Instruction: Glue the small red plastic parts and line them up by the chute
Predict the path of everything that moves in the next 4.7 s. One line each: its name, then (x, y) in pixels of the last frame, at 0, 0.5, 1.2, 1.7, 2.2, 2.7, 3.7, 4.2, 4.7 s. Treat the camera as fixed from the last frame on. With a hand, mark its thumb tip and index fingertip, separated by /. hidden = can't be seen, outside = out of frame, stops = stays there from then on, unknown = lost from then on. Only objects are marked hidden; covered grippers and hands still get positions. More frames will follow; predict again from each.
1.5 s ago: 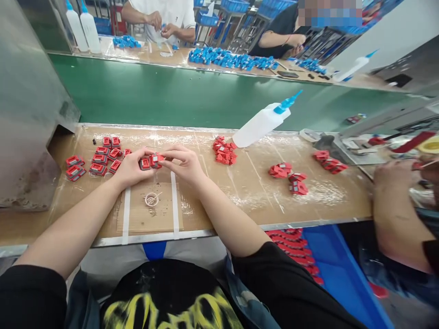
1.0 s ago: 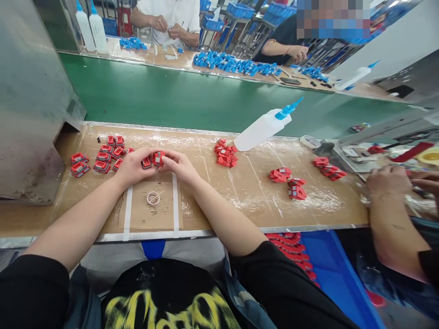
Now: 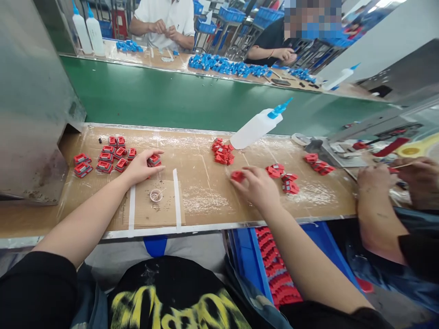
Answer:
red and grey plastic toy cab body: (237, 176) (269, 172) stops
thin wooden glue stick: (158, 194) hidden hidden (170, 156) (167, 155) (166, 155) (161, 181) (158, 195) (158, 195)
left hand: (163, 168)/(163, 154) (160, 162)/(156, 145) (162, 163)/(157, 149) (164, 167)/(160, 152) (165, 169)/(160, 155) (165, 169)/(160, 155) (162, 167)/(157, 155) (161, 175)/(157, 161) (159, 167)/(160, 157)
right hand: (231, 178)/(236, 173) (162, 179)/(174, 183) (160, 189)/(173, 192) (180, 148)/(180, 163) (173, 149)/(175, 162) (172, 150)/(176, 163) (221, 136)/(221, 137) unknown

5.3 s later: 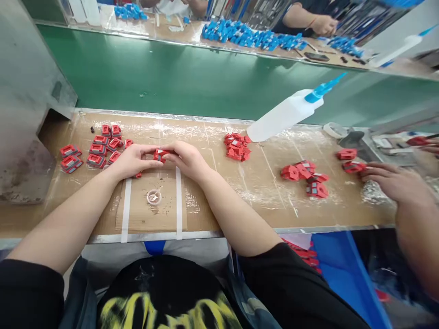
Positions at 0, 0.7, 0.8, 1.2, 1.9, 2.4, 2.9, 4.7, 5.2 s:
red and grey plastic toy cab body: (160, 155) (160, 156) (161, 156) (162, 153) (159, 155) (160, 155) (169, 147) (316, 169) (316, 169)
red and grey plastic toy cab body: (138, 174) hidden hidden hidden hidden hidden hidden (150, 154) (153, 150)
left hand: (165, 165)/(169, 151) (162, 163)/(165, 146) (161, 164)/(166, 147) (164, 166)/(165, 144) (162, 165)/(162, 152) (161, 163)/(164, 147) (163, 164)/(164, 143) (156, 163)/(158, 150) (160, 157)/(158, 145)
right hand: (164, 156)/(160, 153) (160, 151)/(156, 153) (157, 154)/(157, 156) (163, 142)/(156, 153) (161, 156)/(158, 153) (159, 158)/(154, 154) (166, 155)/(169, 149) (166, 170)/(170, 174) (158, 188)/(174, 189)

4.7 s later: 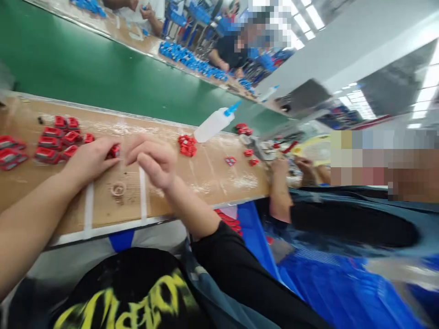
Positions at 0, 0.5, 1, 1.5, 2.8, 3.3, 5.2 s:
red and grey plastic toy cab body: (115, 151) (118, 147) (118, 153) (116, 157) (116, 157) (115, 154) (113, 163)
thin wooden glue stick: (121, 189) (121, 189) (121, 188) (122, 187) (122, 153) (121, 186) (123, 191)
left hand: (121, 159)/(122, 147) (125, 153)/(122, 142) (127, 160)/(127, 151) (120, 163)/(120, 154) (123, 167)/(123, 154) (120, 163)/(120, 149) unknown
right hand: (130, 160)/(134, 166) (124, 181)/(138, 181) (120, 186)/(131, 186) (122, 186)/(137, 187) (127, 148)/(134, 158) (121, 180)/(136, 182) (121, 162)/(118, 159)

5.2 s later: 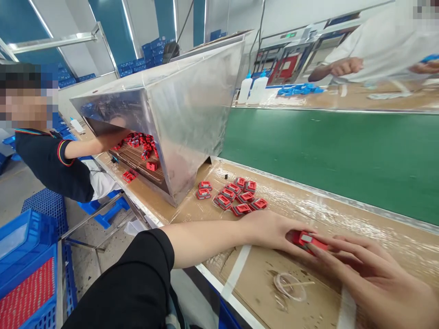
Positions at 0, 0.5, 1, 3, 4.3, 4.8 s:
red and grey plastic toy cab body: (300, 239) (314, 256) (342, 257) hidden hidden hidden
red and grey plastic toy cab body: (259, 204) (259, 204) (259, 204) (299, 220) (311, 234) (310, 236)
thin wooden glue stick: (299, 284) (299, 284) hidden hidden (337, 244) (343, 246)
small red plastic roof piece: (318, 244) (334, 251) (365, 254) hidden hidden hidden

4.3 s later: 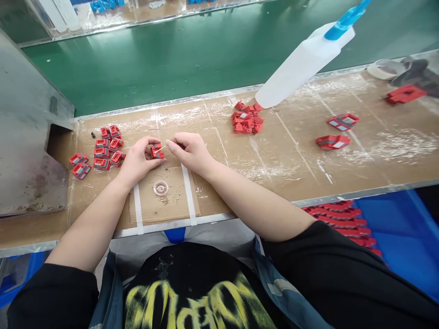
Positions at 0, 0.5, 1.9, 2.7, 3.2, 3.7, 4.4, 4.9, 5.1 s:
red and grey plastic toy cab body: (156, 151) (157, 152) (152, 145) (154, 143) (154, 137) (162, 143) (151, 140) (249, 149) (259, 148)
red and grey plastic toy cab body: (117, 158) (117, 158) (117, 158) (117, 158) (117, 158) (117, 158) (117, 158) (123, 152) (126, 149)
thin wooden glue stick: (162, 149) (164, 148) (162, 187) (162, 187) (162, 187) (162, 187) (162, 187) hidden hidden
small red plastic roof piece: hidden hidden (158, 131) (155, 141) (153, 134) (161, 141) hidden hidden hidden
left hand: (164, 161)/(160, 145) (166, 161)/(160, 145) (162, 155)/(156, 138) (163, 157)/(159, 137) (159, 146)/(159, 133) (170, 155)/(165, 139) (162, 148)/(156, 135) (127, 151)/(122, 145) (134, 153)/(133, 152)
right hand: (166, 141)/(180, 151) (169, 138)/(184, 148) (155, 134)/(156, 127) (155, 149)/(155, 141) (156, 149)/(153, 144) (152, 166)/(147, 133) (149, 164)/(143, 138) (231, 159)/(234, 165) unknown

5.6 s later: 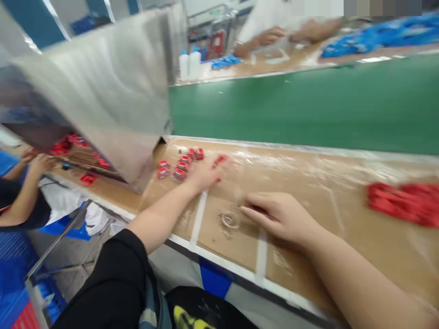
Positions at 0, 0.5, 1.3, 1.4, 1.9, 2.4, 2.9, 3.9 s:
red and grey plastic toy cab body: (219, 162) (233, 170) (237, 181) (237, 181) (236, 180) (230, 173) (229, 170) (224, 168)
thin wooden glue stick: hidden (237, 214) (251, 179) (249, 178) (248, 180) (232, 210) stops
left hand: (229, 159)/(229, 163) (245, 181)/(236, 167) (246, 196)/(236, 177) (247, 196)/(235, 178) (247, 193)/(234, 177) (245, 186)/(231, 173) (243, 183)/(230, 172) (235, 174)/(224, 165)
right hand: (238, 208)/(258, 217) (241, 210)/(257, 217) (265, 171)/(265, 186) (265, 170)/(265, 185) (262, 173)/(266, 188) (233, 210)/(248, 217) (382, 176)/(388, 177) (238, 173)/(228, 164)

